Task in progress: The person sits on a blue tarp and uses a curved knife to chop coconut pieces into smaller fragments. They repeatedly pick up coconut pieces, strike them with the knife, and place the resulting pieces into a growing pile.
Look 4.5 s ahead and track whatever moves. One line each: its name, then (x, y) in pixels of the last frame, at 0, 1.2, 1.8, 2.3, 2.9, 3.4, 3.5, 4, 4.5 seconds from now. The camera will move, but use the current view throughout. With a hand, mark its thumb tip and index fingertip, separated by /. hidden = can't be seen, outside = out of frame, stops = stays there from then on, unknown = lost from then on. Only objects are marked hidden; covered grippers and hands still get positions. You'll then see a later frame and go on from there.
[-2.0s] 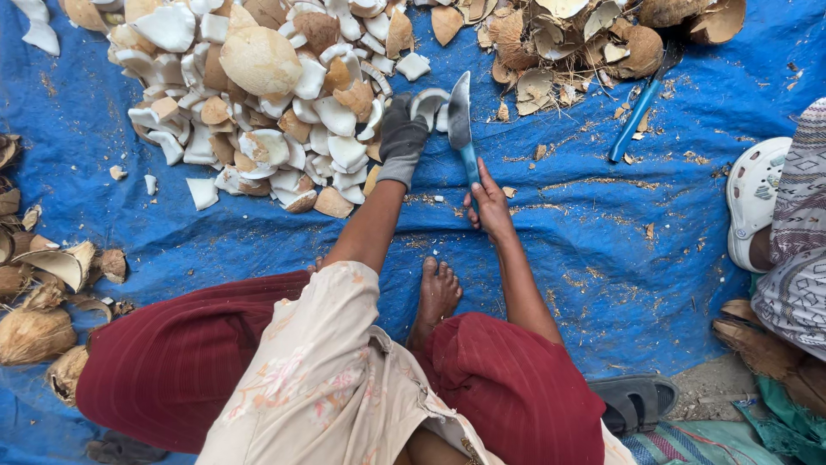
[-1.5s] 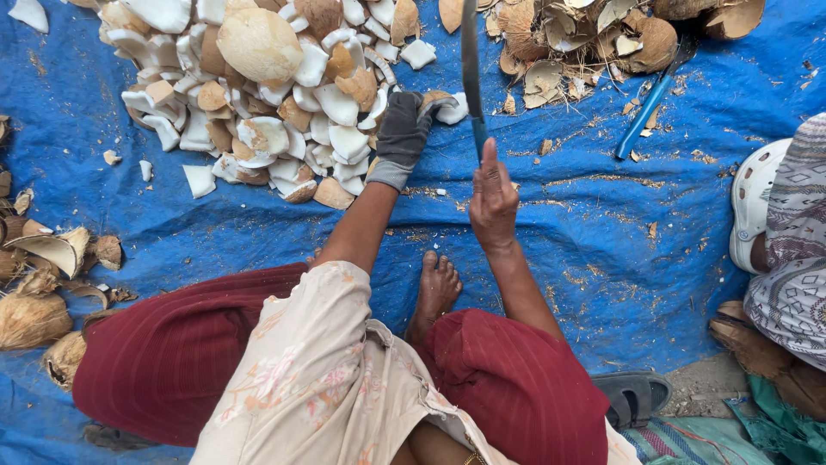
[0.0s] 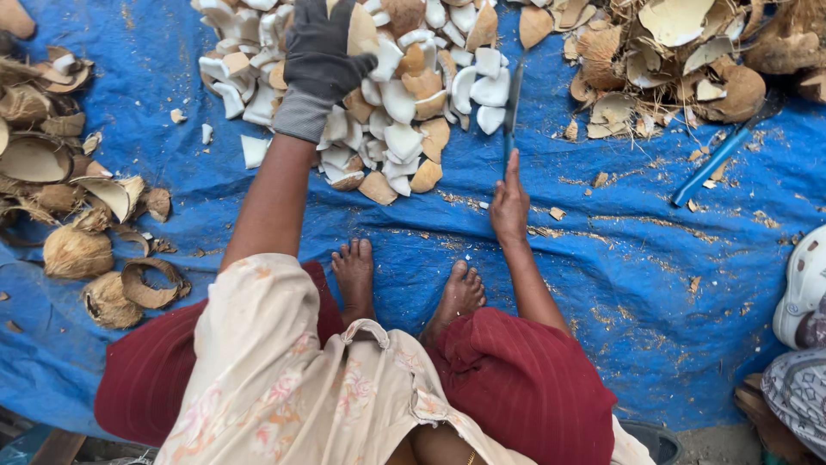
curved knife with blue handle: (512, 116) (541, 163) (550, 172) (523, 162) (542, 163) (519, 143) (520, 146) (519, 156) (605, 173)
large tan coconut piece: (357, 28) (492, 110) (507, 132) (504, 149) (508, 123) (518, 124) (520, 126) (491, 126) (502, 118)
left hand: (376, 67)/outside (481, 124)/(470, 101) (495, 149)/(485, 141) (485, 150)/(483, 134) (493, 140)/(498, 109) (500, 134)/(495, 129) (501, 134)/(497, 130) (484, 131)/(477, 125) (566, 158)/(578, 110)
right hand: (500, 182)/(517, 148) (524, 229)/(549, 198) (537, 240)/(559, 212) (523, 221)/(537, 190) (532, 228)/(550, 199) (533, 211)/(539, 183) (526, 213)/(535, 183) (521, 210)/(522, 186) (584, 231)/(595, 210)

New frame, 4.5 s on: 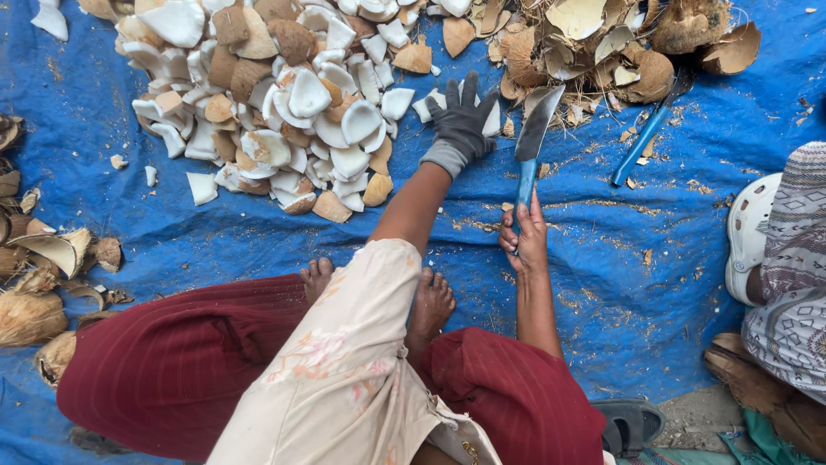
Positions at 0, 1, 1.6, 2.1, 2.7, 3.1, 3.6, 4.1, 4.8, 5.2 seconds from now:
curved knife with blue handle: (532, 145) (419, 96) (404, 53) (419, 87) (424, 88) (417, 84) (425, 78) (420, 72) (453, 80) (475, 130)
round brown coconut piece: hidden hidden hidden outside outside outside outside (336, 13) stops
left hand: (494, 136)/(497, 87) (159, 44)/(159, 23) outside outside outside outside outside outside (395, 36)/outside outside
right hand: (521, 204)/(531, 182) (432, 157)/(438, 132) (428, 113)/(447, 95) (412, 141)/(429, 125) (414, 140)/(432, 129) (409, 139)/(427, 129) (419, 140)/(434, 132) (410, 127)/(423, 119) (454, 142)/(472, 132) (482, 192)/(500, 178)

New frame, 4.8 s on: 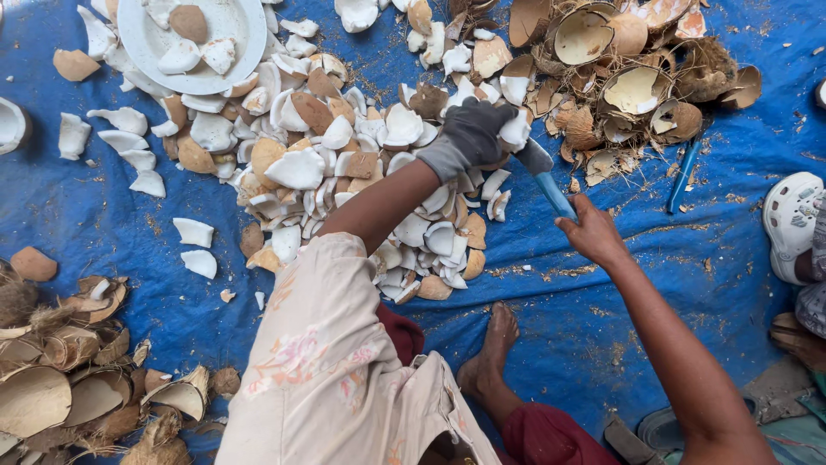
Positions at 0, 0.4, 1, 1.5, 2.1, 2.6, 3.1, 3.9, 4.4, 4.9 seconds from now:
curved knife with blue handle: (542, 172) (573, 209) (562, 203) (557, 214) (593, 188) outside outside (533, 126) (518, 138) (393, 43)
left hand: (496, 151)/(512, 114) (443, 94)/(453, 57) (452, 33)/outside (410, 50)/(410, 27) (427, 120)/(433, 87) (340, 105)/(319, 60) (335, 110)/(316, 67) (349, 110)/(329, 67) (346, 113)/(325, 72) (349, 119)/(328, 78)
right hand: (558, 222)/(568, 210) (599, 259)/(606, 243) (546, 256)/(552, 249) (540, 262)/(544, 257) (574, 247)/(585, 226) outside outside (615, 117)/(567, 112) (556, 192)/(555, 161) outside

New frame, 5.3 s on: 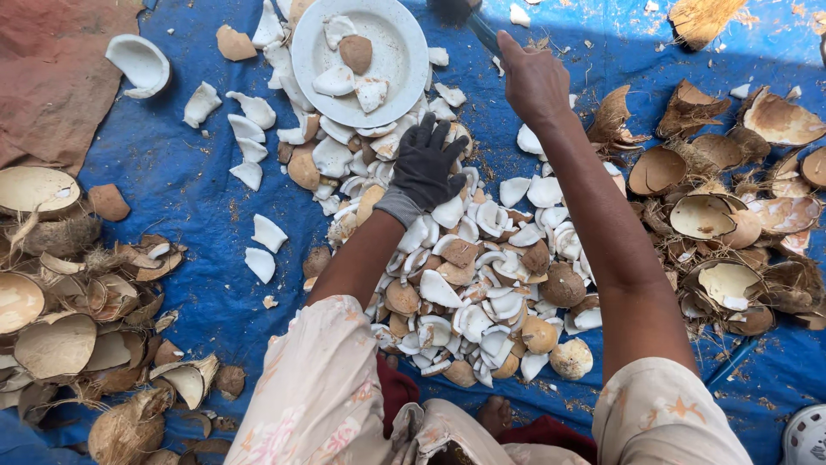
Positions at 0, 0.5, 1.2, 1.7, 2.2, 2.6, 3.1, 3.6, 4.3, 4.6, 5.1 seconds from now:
curved knife with blue handle: (475, 21) (544, 19) (572, 133) (592, 216) (634, 378) (623, 364) (592, 337) (583, 331) (623, 396) (661, 407) (629, 399)
hollow coconut half: hidden hidden hidden (549, 174) (593, 289) (587, 245) (577, 229) stops
flat tan-skinned coconut piece: hidden hidden hidden (608, 178) (608, 178) (608, 178) (608, 178) (609, 254) (610, 352) (600, 351) (619, 367)
left hand: (463, 178)/(464, 139) (462, 179)/(463, 139) (461, 174)/(461, 134) (470, 171)/(472, 130) (580, 259)/(589, 229) (625, 244)/(627, 234) (609, 169)/(625, 144) unknown
right hand: (509, 63)/(503, 33) (557, 64)/(561, 30) (526, 47)/(507, 22) (655, 244)/(618, 217) (669, 453)/(655, 408) (627, 428)/(640, 408) (575, 386)/(570, 376) (574, 377)/(569, 366) (597, 443)/(615, 430) (622, 447)/(652, 441) (602, 443)/(620, 428)

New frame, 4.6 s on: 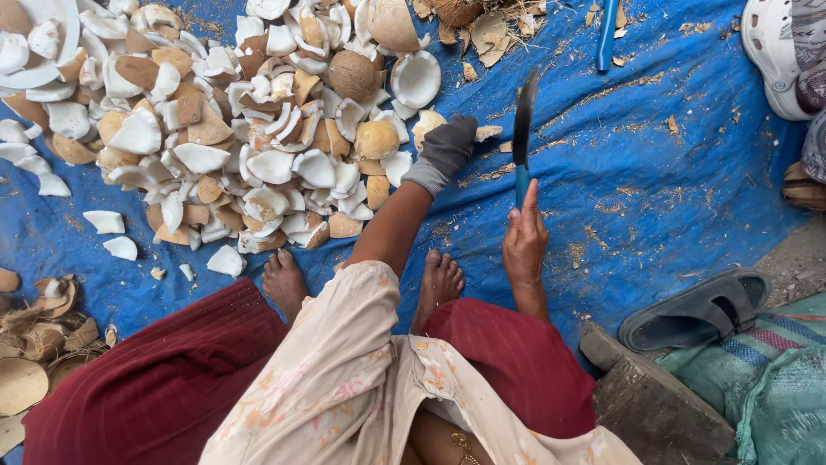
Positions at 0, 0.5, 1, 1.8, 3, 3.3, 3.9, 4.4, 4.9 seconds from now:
curved knife with blue handle: (523, 139) (517, 157) (537, 167) (532, 171) (529, 166) (514, 146) (505, 173) (505, 162) (492, 179)
flat tan-skinned coconut piece: (488, 132) (494, 132) (500, 172) (483, 171) hidden hidden hidden hidden hidden
cupped white coconut piece: hidden hidden hidden hidden (470, 145) (482, 159) (473, 155) (477, 157) (461, 160)
left hand: (470, 134)/(471, 128) (483, 130)/(491, 110) (483, 171)/(499, 153) (467, 177)/(476, 156) (458, 137)/(453, 127) (476, 158)/(465, 141) (465, 146)/(462, 136) (463, 165)/(454, 152) (466, 165)/(458, 154)
right hand: (513, 210)/(533, 181) (514, 219)/(529, 192) (526, 219)/(545, 197) (519, 216)/(537, 194) (514, 225)/(529, 204) (510, 221)/(529, 193) (517, 222)/(520, 199) (507, 231)/(524, 202) (502, 236)/(513, 209)

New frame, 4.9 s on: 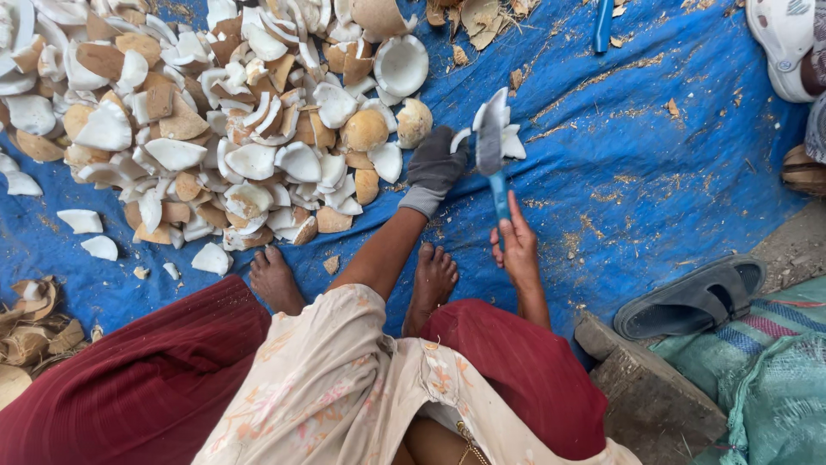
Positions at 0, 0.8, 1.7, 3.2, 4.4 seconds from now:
curved knife with blue handle: (493, 158) (543, 153) (479, 152) (540, 132) (523, 140)
pale round coconut piece: (414, 121) (414, 121) (444, 142) (486, 94) hidden
left hand: (466, 144)/(457, 132) (393, 167)/(410, 145) (446, 178)/(451, 153) (472, 116)/(463, 107) (375, 107)/(372, 77)
right hand: (504, 217)/(515, 189) (532, 208)/(550, 186) (489, 215)/(502, 188) (531, 193)/(543, 168) (515, 196)/(529, 173)

